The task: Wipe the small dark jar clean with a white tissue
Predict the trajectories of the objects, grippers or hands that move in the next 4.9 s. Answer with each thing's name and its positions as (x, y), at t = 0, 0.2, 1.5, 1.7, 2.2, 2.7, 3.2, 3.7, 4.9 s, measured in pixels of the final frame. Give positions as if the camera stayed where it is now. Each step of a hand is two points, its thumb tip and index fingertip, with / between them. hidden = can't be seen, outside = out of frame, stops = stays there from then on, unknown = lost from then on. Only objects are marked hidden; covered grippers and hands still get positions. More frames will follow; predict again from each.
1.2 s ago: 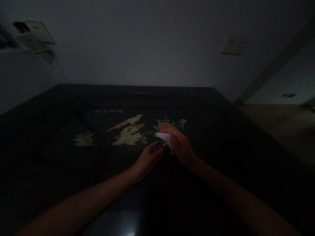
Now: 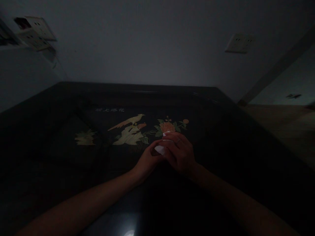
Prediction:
small dark glass jar: (158, 151) (162, 151) (167, 148) (168, 147) (159, 150) (169, 147) (162, 149) (164, 149) (160, 150)
white tissue: (160, 148) (167, 144) (174, 138) (174, 136) (160, 147) (174, 136) (166, 143) (170, 141) (164, 145)
right hand: (164, 149)/(158, 144) (171, 138)/(163, 141) (179, 133)/(169, 134) (180, 133)/(170, 136) (164, 150)/(158, 143) (180, 133)/(169, 135) (174, 144)/(163, 136) (176, 137)/(164, 135) (170, 144)/(160, 140)

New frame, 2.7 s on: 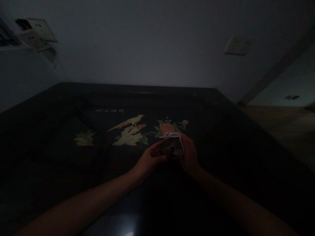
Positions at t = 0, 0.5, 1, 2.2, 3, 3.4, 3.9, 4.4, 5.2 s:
small dark glass jar: (169, 148) (162, 150) (164, 150) (160, 151) (163, 152) (159, 152) (169, 148) (166, 140) (167, 149)
white tissue: (174, 136) (166, 144) (170, 142) (164, 145) (167, 144) (162, 145) (174, 138) (175, 145) (181, 146)
left hand: (169, 159)/(168, 140) (168, 157)/(167, 141) (168, 157)/(168, 142) (169, 158)/(168, 145) (168, 158)/(167, 143) (168, 158)/(167, 147) (168, 160)/(168, 142) (160, 144)/(165, 139) (159, 144)/(169, 144)
right hand: (180, 134)/(168, 136) (173, 145)/(163, 137) (176, 138)/(164, 136) (169, 145)/(159, 141) (173, 144)/(162, 138) (165, 150)/(157, 144) (176, 132)/(166, 133) (179, 132)/(170, 131) (190, 152)/(181, 139)

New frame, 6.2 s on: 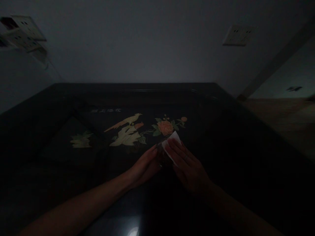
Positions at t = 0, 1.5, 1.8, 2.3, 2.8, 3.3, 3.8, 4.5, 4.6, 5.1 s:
small dark glass jar: (165, 154) (163, 149) (162, 148) (165, 157) (162, 147) (167, 154) (165, 156) (163, 152) (165, 155) (165, 156)
white tissue: (172, 145) (173, 147) (170, 152) (170, 149) (169, 152) (175, 146) (167, 150) (173, 147) (173, 147) (167, 152)
left hand: (158, 151)/(167, 146) (155, 148)/(165, 140) (155, 146)/(165, 142) (162, 155)/(167, 144) (154, 143)/(164, 142) (158, 150)/(168, 146) (160, 150)/(168, 148) (154, 145)/(166, 145) (157, 147)/(169, 147) (157, 146)/(167, 146)
right hand: (175, 165)/(167, 147) (178, 163)/(171, 147) (175, 172)/(165, 156) (171, 171)/(165, 150) (176, 169)/(165, 156) (180, 158)/(171, 145) (173, 173)/(163, 154) (178, 164)/(169, 150) (178, 163)/(170, 148) (173, 173)/(161, 158)

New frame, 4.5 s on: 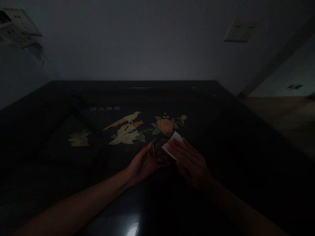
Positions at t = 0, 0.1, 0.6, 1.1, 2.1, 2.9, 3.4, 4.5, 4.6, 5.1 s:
small dark glass jar: (162, 151) (164, 153) (164, 155) (162, 151) (162, 152) (164, 156) (164, 156) (166, 156) (167, 160) (163, 154)
white tissue: (172, 146) (172, 145) (166, 151) (172, 145) (165, 152) (164, 149) (164, 149) (169, 146) (168, 145) (170, 149)
left hand: (153, 143)/(166, 143) (156, 145)/(168, 145) (156, 145)/(166, 144) (155, 143)/(166, 142) (156, 144)/(167, 146) (162, 152)/(167, 144) (161, 151)/(167, 144) (157, 147)/(168, 147) (159, 150)/(170, 151) (154, 144)/(166, 145)
right hand: (177, 162)/(168, 148) (177, 161)/(169, 146) (172, 171)/(160, 156) (178, 162)/(167, 149) (170, 178)/(159, 159) (167, 177)/(158, 155) (168, 174)/(158, 154) (178, 160)/(167, 146) (176, 162)/(165, 147) (181, 163)/(171, 149)

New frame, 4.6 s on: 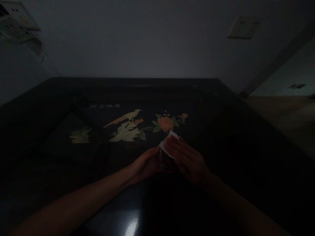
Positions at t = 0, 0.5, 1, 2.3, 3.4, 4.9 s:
small dark glass jar: (167, 158) (163, 151) (160, 148) (160, 147) (162, 146) (164, 155)
white tissue: (169, 144) (171, 147) (171, 147) (172, 147) (164, 150) (167, 147)
left hand: (160, 148)/(170, 149) (154, 142)/(166, 143) (152, 139)/(166, 142) (153, 139)/(165, 139) (159, 144)/(165, 138) (162, 152)/(166, 141)
right hand: (177, 160)/(166, 145) (181, 161)/(171, 147) (182, 163)/(170, 152) (180, 161)/(171, 150) (172, 166)/(160, 155) (176, 157)/(169, 144)

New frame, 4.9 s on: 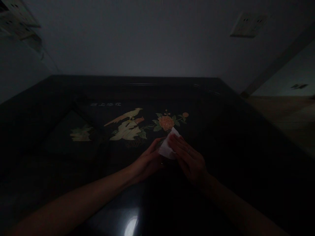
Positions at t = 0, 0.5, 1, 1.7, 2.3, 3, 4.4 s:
small dark glass jar: (165, 153) (161, 144) (163, 143) (163, 146) (160, 141) (163, 144) (160, 142)
white tissue: (168, 145) (169, 148) (165, 150) (169, 146) (164, 152) (165, 147) (171, 143)
left hand: (163, 150)/(167, 140) (153, 138)/(166, 138) (160, 143)/(163, 138) (154, 141)/(163, 137) (155, 136)/(166, 140) (160, 142)/(163, 137) (152, 134)/(165, 134)
right hand: (176, 155)/(170, 142) (179, 159)/(170, 148) (172, 165)/(162, 152) (178, 153)/(171, 140) (171, 167)/(162, 156) (172, 159)/(164, 147) (180, 151)/(173, 139)

